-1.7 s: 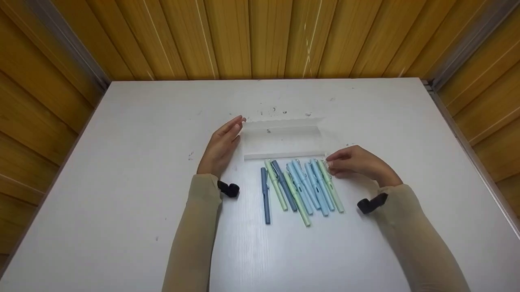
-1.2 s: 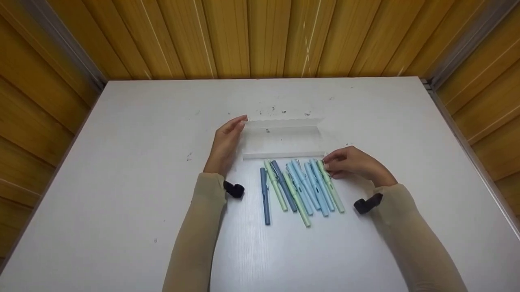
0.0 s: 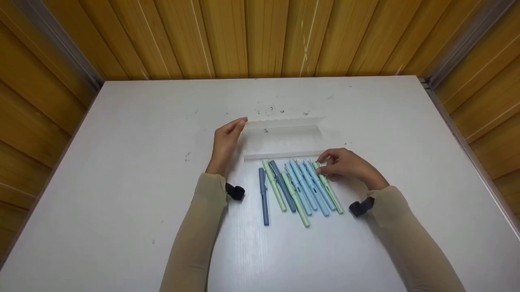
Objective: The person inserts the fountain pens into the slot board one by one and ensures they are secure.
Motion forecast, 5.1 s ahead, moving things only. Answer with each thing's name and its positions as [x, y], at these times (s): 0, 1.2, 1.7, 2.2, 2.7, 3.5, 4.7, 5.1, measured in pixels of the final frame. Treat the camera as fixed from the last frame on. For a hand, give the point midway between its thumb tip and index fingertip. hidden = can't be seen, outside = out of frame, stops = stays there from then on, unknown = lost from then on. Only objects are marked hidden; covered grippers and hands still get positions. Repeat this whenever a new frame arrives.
light green fountain pen: [329, 187] [332, 189] [331, 189] [331, 189] [332, 188] [334, 187] [332, 162] [329, 152]
right hand: [322, 171] [325, 173] [325, 174] [325, 174] [325, 173] [325, 170] [327, 140] [327, 128]

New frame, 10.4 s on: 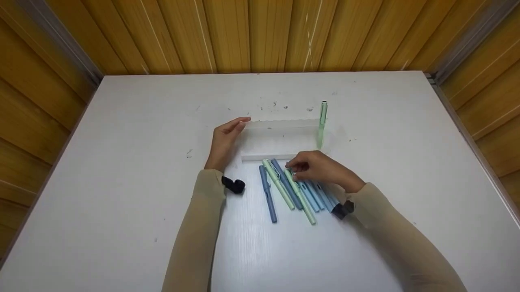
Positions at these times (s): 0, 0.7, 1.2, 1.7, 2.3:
light green fountain pen: [301, 197] [295, 201] [295, 203] stops

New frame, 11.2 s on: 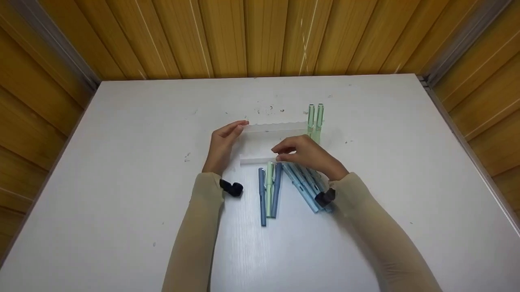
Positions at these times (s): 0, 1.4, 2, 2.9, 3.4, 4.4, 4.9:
light green fountain pen: [269, 190] [270, 196] [268, 198] [260, 199] [256, 201] [256, 190] [265, 177]
right hand: [279, 158] [272, 177] [273, 179] [273, 181] [274, 182] [274, 168] [276, 153]

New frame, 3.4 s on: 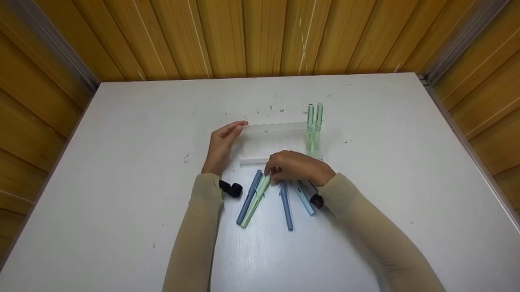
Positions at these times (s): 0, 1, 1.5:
light green fountain pen: [256, 201] [255, 191] [264, 177]
right hand: [273, 183] [273, 169] [275, 154]

